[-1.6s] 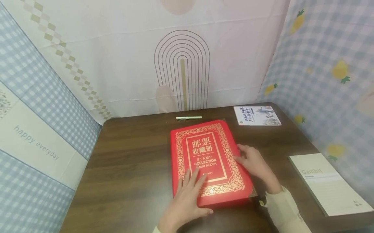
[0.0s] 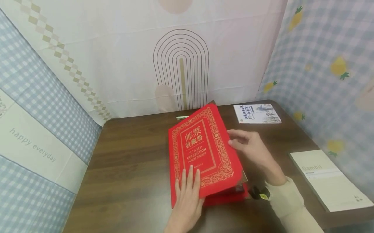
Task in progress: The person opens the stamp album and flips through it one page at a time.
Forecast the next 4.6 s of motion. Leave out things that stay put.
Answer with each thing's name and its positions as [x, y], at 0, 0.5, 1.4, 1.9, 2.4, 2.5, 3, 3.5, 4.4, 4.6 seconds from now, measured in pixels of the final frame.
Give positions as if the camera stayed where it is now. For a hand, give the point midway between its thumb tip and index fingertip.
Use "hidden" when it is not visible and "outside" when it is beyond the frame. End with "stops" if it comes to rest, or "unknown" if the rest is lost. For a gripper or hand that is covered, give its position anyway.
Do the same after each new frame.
red stamp album: [203, 158] [201, 158] [196, 164] [194, 166] [192, 167] [191, 167] [181, 167] [174, 168] stops
left hand: [205, 185] [201, 180] [185, 177] [176, 179] [170, 182] [168, 184] [157, 189] [125, 193] [113, 199] [118, 198]
right hand: [228, 137] [226, 136] [223, 149] [223, 151] [222, 155] stops

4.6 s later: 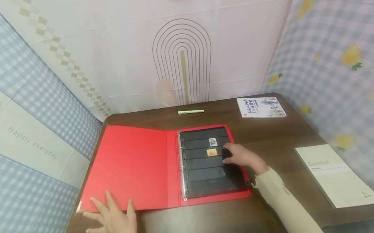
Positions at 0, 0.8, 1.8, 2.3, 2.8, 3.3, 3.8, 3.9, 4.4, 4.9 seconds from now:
left hand: [120, 196] [140, 192] [163, 174] [167, 176] stops
right hand: [224, 153] [226, 151] [225, 150] [223, 138] [217, 134] [219, 136] [218, 138] [217, 138] [218, 137] [217, 133]

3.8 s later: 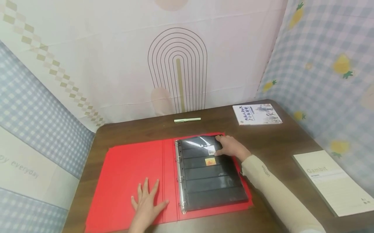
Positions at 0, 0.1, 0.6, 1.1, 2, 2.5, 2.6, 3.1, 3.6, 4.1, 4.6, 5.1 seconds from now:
right hand: [216, 146] [216, 146] [216, 145] [215, 141] [216, 140] [219, 128] [219, 125] [211, 122] [200, 122] [193, 123] [181, 132] [171, 145]

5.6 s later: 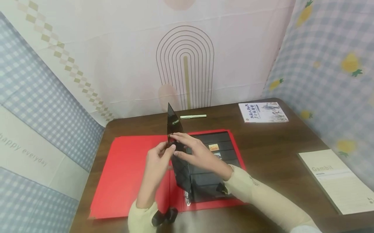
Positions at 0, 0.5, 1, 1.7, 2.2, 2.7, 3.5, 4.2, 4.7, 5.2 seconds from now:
left hand: [175, 143] [173, 147] [165, 146] [147, 149] [137, 154] [132, 161] [132, 173] [143, 182] [145, 185] [153, 184]
right hand: [174, 144] [201, 153] [217, 152] [220, 144] unknown

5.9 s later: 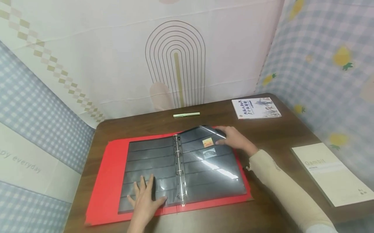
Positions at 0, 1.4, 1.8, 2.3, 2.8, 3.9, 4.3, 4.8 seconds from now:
left hand: [161, 186] [158, 183] [155, 180] [153, 177] [157, 160] [176, 138] [169, 143] [163, 146]
right hand: [216, 135] [214, 118] [204, 120] [195, 125] [185, 124] [169, 124] [173, 127] [190, 131]

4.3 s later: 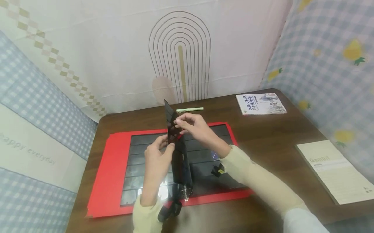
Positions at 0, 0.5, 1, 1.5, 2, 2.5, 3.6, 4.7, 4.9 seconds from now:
left hand: [173, 139] [167, 142] [164, 142] [162, 141] [161, 140] [155, 138] [140, 145] [125, 167] [126, 171]
right hand: [177, 122] [194, 127] [215, 134] stops

